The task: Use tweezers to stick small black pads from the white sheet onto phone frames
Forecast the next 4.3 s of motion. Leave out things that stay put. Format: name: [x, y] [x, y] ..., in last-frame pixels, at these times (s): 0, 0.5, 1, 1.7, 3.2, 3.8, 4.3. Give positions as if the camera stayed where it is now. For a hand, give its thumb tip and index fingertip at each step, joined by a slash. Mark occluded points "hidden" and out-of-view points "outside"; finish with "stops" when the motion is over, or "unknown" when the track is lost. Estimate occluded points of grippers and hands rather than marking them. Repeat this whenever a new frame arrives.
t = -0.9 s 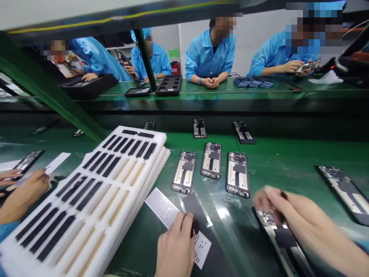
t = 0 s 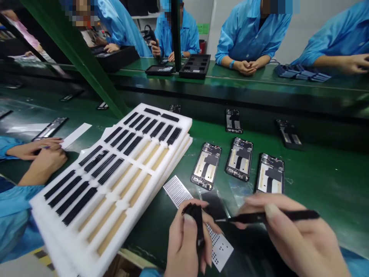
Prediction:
black tweezers: [268, 217] [269, 234] [300, 186] [269, 186] [343, 260] [273, 202] [252, 239]
stack of small black plastic parts: [195, 223] [212, 241] [175, 217] [209, 199] [263, 250] [202, 236] hidden
left hand: [192, 210]/[206, 208] [201, 218]/[222, 221] [190, 214]/[187, 203] [211, 221]/[232, 199] [266, 247]/[283, 240] [213, 231]/[209, 220] [198, 274]/[215, 253]
right hand: [255, 200]/[235, 202] [257, 222]/[237, 217] [287, 186]/[272, 192] [266, 181]/[256, 188] [324, 247]/[304, 248] [267, 199]/[263, 220] [244, 237]/[236, 241]

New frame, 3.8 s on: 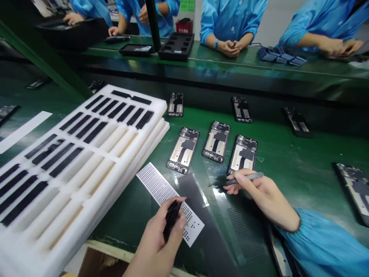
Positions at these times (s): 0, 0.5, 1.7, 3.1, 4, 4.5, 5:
black tweezers: [241, 179] [220, 215] [220, 194] [224, 224] [223, 223] [286, 199] [297, 201]
stack of small black plastic parts: [172, 218] hidden [168, 233] hidden hidden hidden hidden
white sheet of small black pads: [168, 202] [173, 202] [169, 212] [169, 217] [168, 215] [164, 213] [164, 213]
left hand: [182, 212]/[182, 202] [169, 251]/[188, 230] [175, 232]/[185, 219] [166, 265]/[192, 241] [176, 258]/[196, 236] unknown
right hand: [235, 177]/[232, 196] [213, 213]/[206, 218] [213, 194]/[205, 205] [218, 226]/[208, 226] [221, 228]/[205, 228] [275, 197]/[260, 200] [294, 195]/[277, 199]

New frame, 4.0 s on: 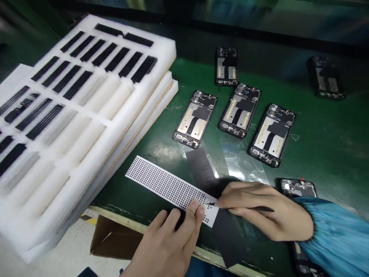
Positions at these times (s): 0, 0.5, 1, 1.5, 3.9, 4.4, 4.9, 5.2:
black tweezers: [239, 206] [331, 185] [336, 187] [368, 186] [303, 201] [247, 130] [227, 135] [287, 159]
stack of small black plastic parts: hidden hidden hidden outside hidden [191, 166] [193, 171] [195, 175]
black and silver phone frame: [303, 223] [303, 223] [303, 223] [332, 229] outside stops
black and silver phone frame: [327, 77] [327, 77] [327, 77] [327, 77] [293, 197] [331, 219] stops
right hand: [236, 210]/[216, 209] [313, 181]/[289, 183] [336, 181]/[304, 183] outside/[330, 176] [293, 213]/[301, 194] [244, 114]/[230, 135] [222, 129]/[212, 143] [279, 143]/[245, 148]

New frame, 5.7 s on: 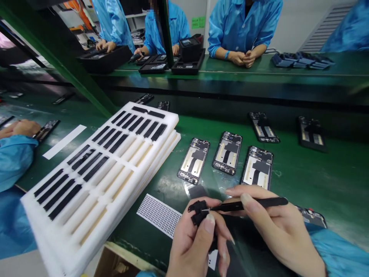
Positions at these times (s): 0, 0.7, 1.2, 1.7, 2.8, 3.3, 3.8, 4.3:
black tweezers: [247, 205] [258, 177] [259, 176] [304, 218] [343, 209] [232, 234] [235, 234] [237, 231]
stack of small black plastic parts: [201, 215] hidden hidden [234, 221] [181, 227] [184, 245] [187, 259] [186, 258]
left hand: [210, 218]/[218, 205] [201, 207]/[221, 187] [206, 199]/[222, 186] [241, 220]/[253, 215] [187, 236]/[193, 218] outside/[206, 252] [184, 271]/[208, 245] [186, 268]/[207, 244]
right hand: [239, 197]/[223, 198] [253, 171]/[245, 178] [253, 170]/[244, 176] [296, 206]/[277, 213] [314, 211]/[290, 205] [230, 233]/[221, 238] [232, 235]/[223, 238] [233, 234]/[221, 233]

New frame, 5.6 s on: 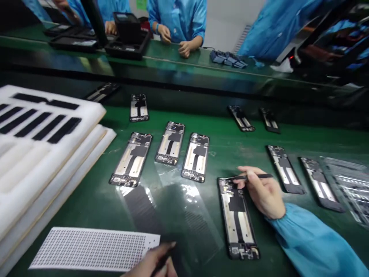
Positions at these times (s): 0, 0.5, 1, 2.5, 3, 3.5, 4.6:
black tweezers: [249, 177] [248, 177] [261, 166] hidden hidden [242, 188] [159, 177]
black and silver phone frame: [238, 218] [238, 218] [245, 209] [236, 123] [232, 120] stops
black and silver phone frame: [241, 119] [241, 119] [241, 119] [241, 119] [249, 123] [222, 221] [222, 221]
right hand: [249, 170]/[240, 179] [243, 173]/[234, 176] [265, 162]/[249, 163] [237, 121]/[239, 122] [244, 126]/[254, 126] [225, 173]/[215, 189] [150, 166]/[143, 194]

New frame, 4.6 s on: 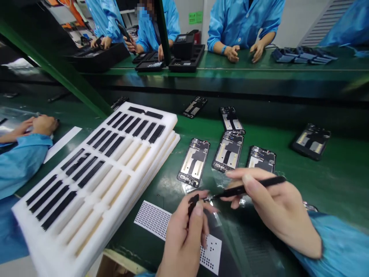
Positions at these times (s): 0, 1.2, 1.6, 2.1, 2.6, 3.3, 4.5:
black tweezers: [248, 187] [301, 168] [257, 173] [290, 189] [310, 229] [305, 201] [237, 244]
stack of small black plastic parts: [193, 208] [172, 210] [200, 199] [224, 188] [247, 221] [179, 226] hidden
left hand: [199, 205]/[206, 194] [171, 200]/[178, 188] [202, 201]/[222, 181] [231, 194]/[235, 187] [266, 232]/[274, 221] [191, 238]/[196, 220] outside/[206, 252]
right hand: [239, 175]/[227, 197] [292, 167]/[273, 167] [252, 167]/[245, 176] [280, 179]/[264, 189] [305, 219]/[283, 222] [286, 206]/[267, 214] [232, 247]/[220, 245]

